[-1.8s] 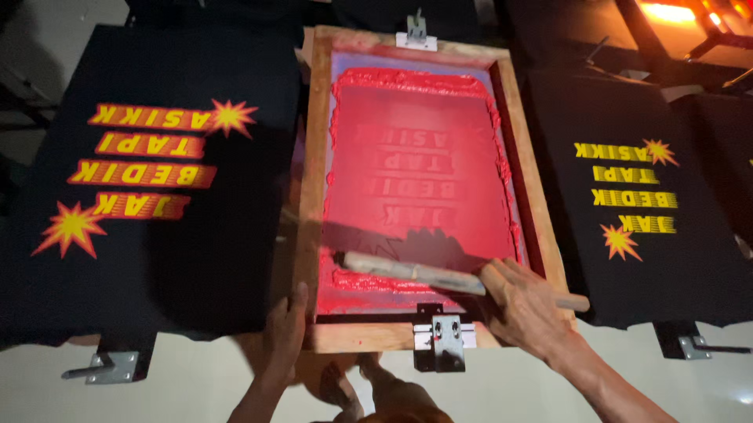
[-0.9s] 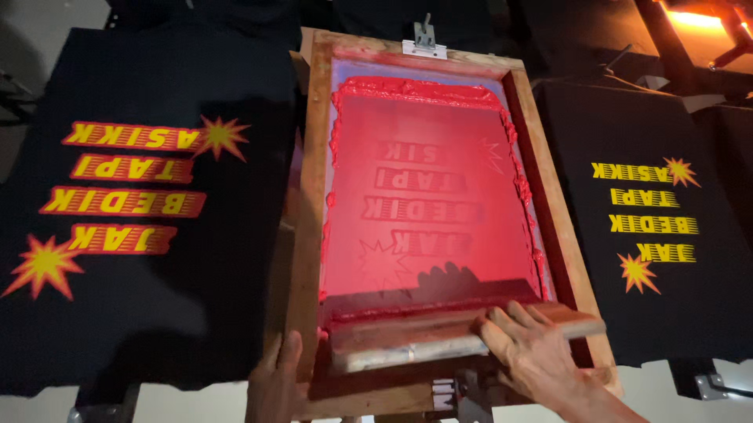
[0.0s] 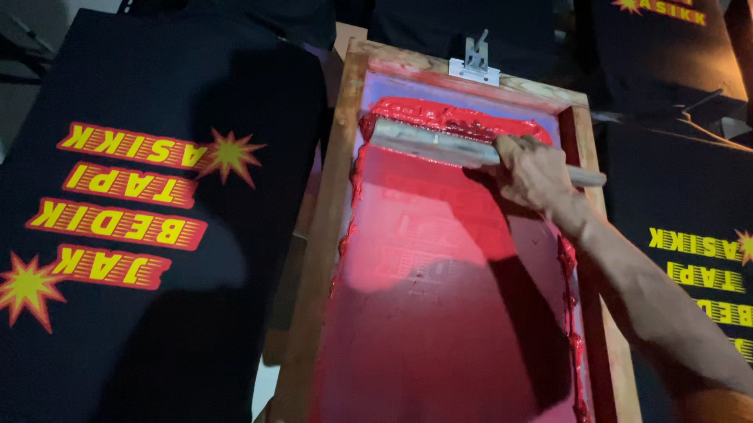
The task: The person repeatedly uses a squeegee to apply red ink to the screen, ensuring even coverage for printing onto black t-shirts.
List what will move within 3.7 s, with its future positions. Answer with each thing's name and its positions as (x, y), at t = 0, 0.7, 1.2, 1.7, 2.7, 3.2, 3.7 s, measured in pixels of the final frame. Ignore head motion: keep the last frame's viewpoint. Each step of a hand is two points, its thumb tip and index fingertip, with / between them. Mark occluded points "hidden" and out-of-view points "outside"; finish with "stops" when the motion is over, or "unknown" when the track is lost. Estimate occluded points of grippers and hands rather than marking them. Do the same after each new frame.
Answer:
wooden squeegee: (476, 153) (484, 112) (505, 93) (496, 349) (463, 421) outside outside
wooden-framed printing screen with red ink: hidden hidden hidden (448, 266) (429, 257) (431, 195) (465, 245)
right hand: (496, 199)/(511, 165) (493, 135)/(504, 119) (520, 127)/(550, 103) (536, 390)/(568, 396) (612, 380)/(581, 411) (706, 409)/outside (693, 390)/outside

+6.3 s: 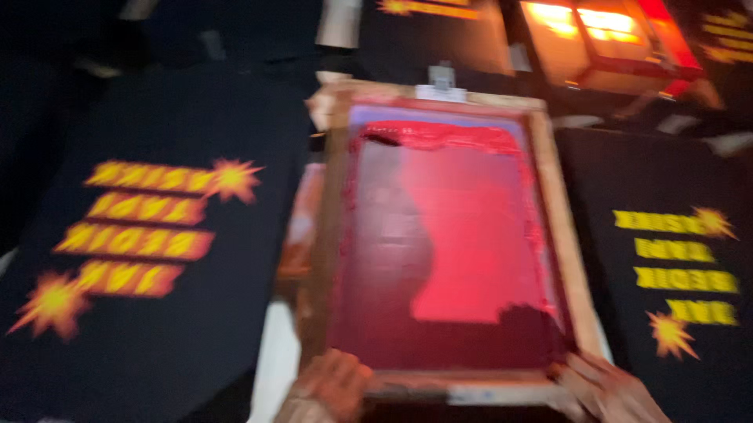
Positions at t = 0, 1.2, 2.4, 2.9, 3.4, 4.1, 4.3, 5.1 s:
wooden squeegee: (461, 388) (437, 134) (431, 303) (442, 381) (435, 148) (433, 188) (433, 253) (442, 228)
left hand: (358, 394)/(360, 392) (368, 145)/(370, 133) (349, 318)/(358, 298) (335, 410)/(335, 403) (358, 157)/(367, 152) (354, 202)/(357, 192) (352, 251)/(335, 258) (361, 236)/(358, 214)
right hand: (569, 408)/(554, 376) (498, 157)/(515, 144) (523, 319)/(535, 308) (550, 389)/(554, 387) (498, 175)/(513, 166) (496, 200)/(519, 197) (519, 273)/(528, 257) (520, 254)/(533, 244)

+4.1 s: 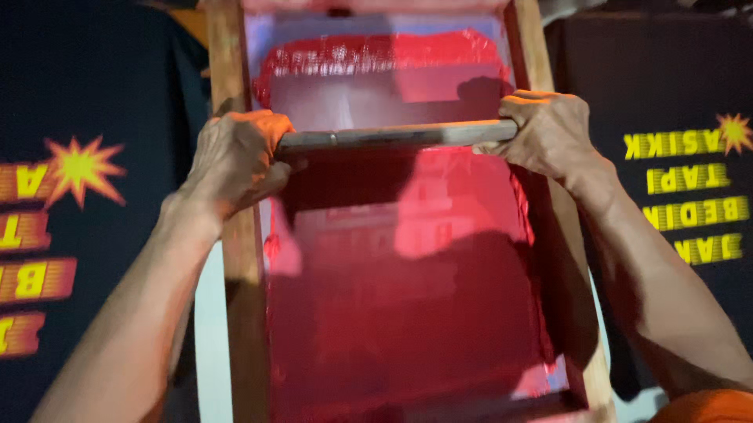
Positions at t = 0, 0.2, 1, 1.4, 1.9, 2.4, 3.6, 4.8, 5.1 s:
wooden squeegee: (394, 139) (402, 235) (411, 199) (388, 66) (403, 169) (427, 408) (396, 135) (398, 73) (393, 61)
left hand: (283, 174)/(283, 160) (288, 256)/(263, 275) (300, 226)/(291, 194) (284, 103)/(281, 87) (300, 209)/(283, 196) outside (284, 168)/(287, 154) (288, 103)/(287, 82) (286, 97)/(289, 79)
right hand: (482, 145)/(513, 137) (513, 237)/(524, 217) (516, 220)/(532, 203) (479, 92)/(497, 72) (501, 181)/(522, 167) (537, 382)/(551, 384) (479, 152)/(505, 132) (489, 100)/(504, 74) (482, 83)/(502, 69)

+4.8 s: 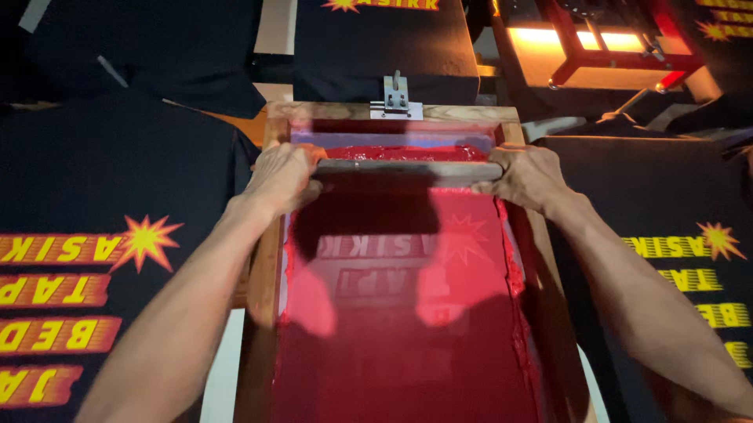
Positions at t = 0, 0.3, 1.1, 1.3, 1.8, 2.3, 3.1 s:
wooden squeegee: (407, 174) (403, 164) outside outside outside outside outside
left hand: (317, 193)/(318, 178) (315, 188)/(320, 175) outside outside outside outside outside
right hand: (483, 197)/(495, 178) (478, 183)/(495, 173) outside outside outside outside outside

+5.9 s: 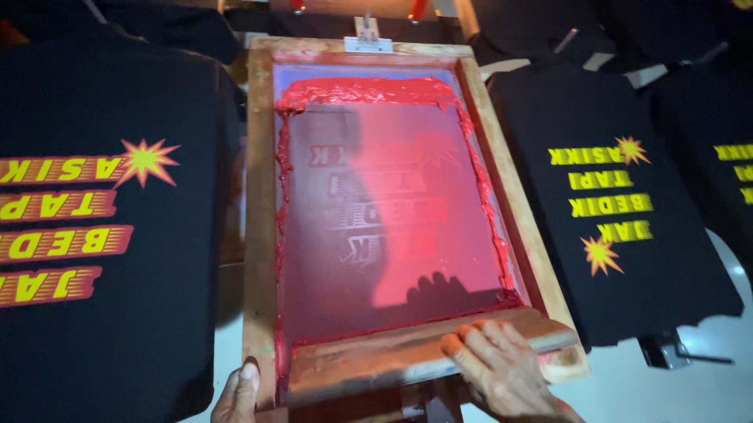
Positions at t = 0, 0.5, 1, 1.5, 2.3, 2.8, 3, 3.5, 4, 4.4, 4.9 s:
wooden squeegee: (429, 355) (430, 340) (477, 350) (433, 369) (460, 383) hidden hidden hidden (434, 351) (448, 361) (436, 242)
wooden-framed printing screen with red ink: (382, 217) (374, 212) (377, 157) (369, 173) (412, 187) (396, 219) (388, 213) (388, 218) (397, 218) (400, 202) (400, 202)
right hand: (468, 367)/(449, 343) (550, 252)/(530, 278) (605, 257)/(574, 278) (563, 188)/(538, 203) (574, 204)/(575, 235) (552, 234)/(549, 265) (543, 241)/(530, 262) (538, 245)/(531, 270) (543, 236)/(545, 263) (524, 387)/(520, 343) (524, 253)/(519, 231)

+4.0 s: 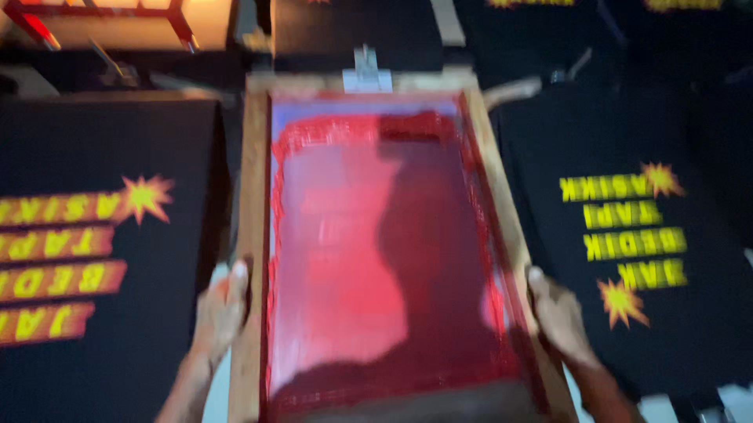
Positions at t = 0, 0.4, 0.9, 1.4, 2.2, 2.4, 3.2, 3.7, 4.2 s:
wooden squeegee: (406, 405) outside (408, 290) (378, 112) (376, 148) (380, 182) (405, 414) (377, 131) (377, 103)
wooden-framed printing screen with red ink: (382, 253) (386, 237) stops
left hand: (241, 274)/(248, 288) outside (305, 325)/(302, 329) (300, 127)/(300, 117) (303, 166)/(293, 161) (301, 197)/(292, 199) outside (291, 151)/(289, 145) (306, 126)/(303, 120)
right hand: (540, 280)/(543, 308) outside/(501, 406) (509, 304)/(504, 279) (456, 130)/(456, 110) (453, 159)/(464, 154) (467, 194)/(473, 183) (512, 392)/(514, 375) (453, 158)/(463, 140) (454, 119)/(462, 110)

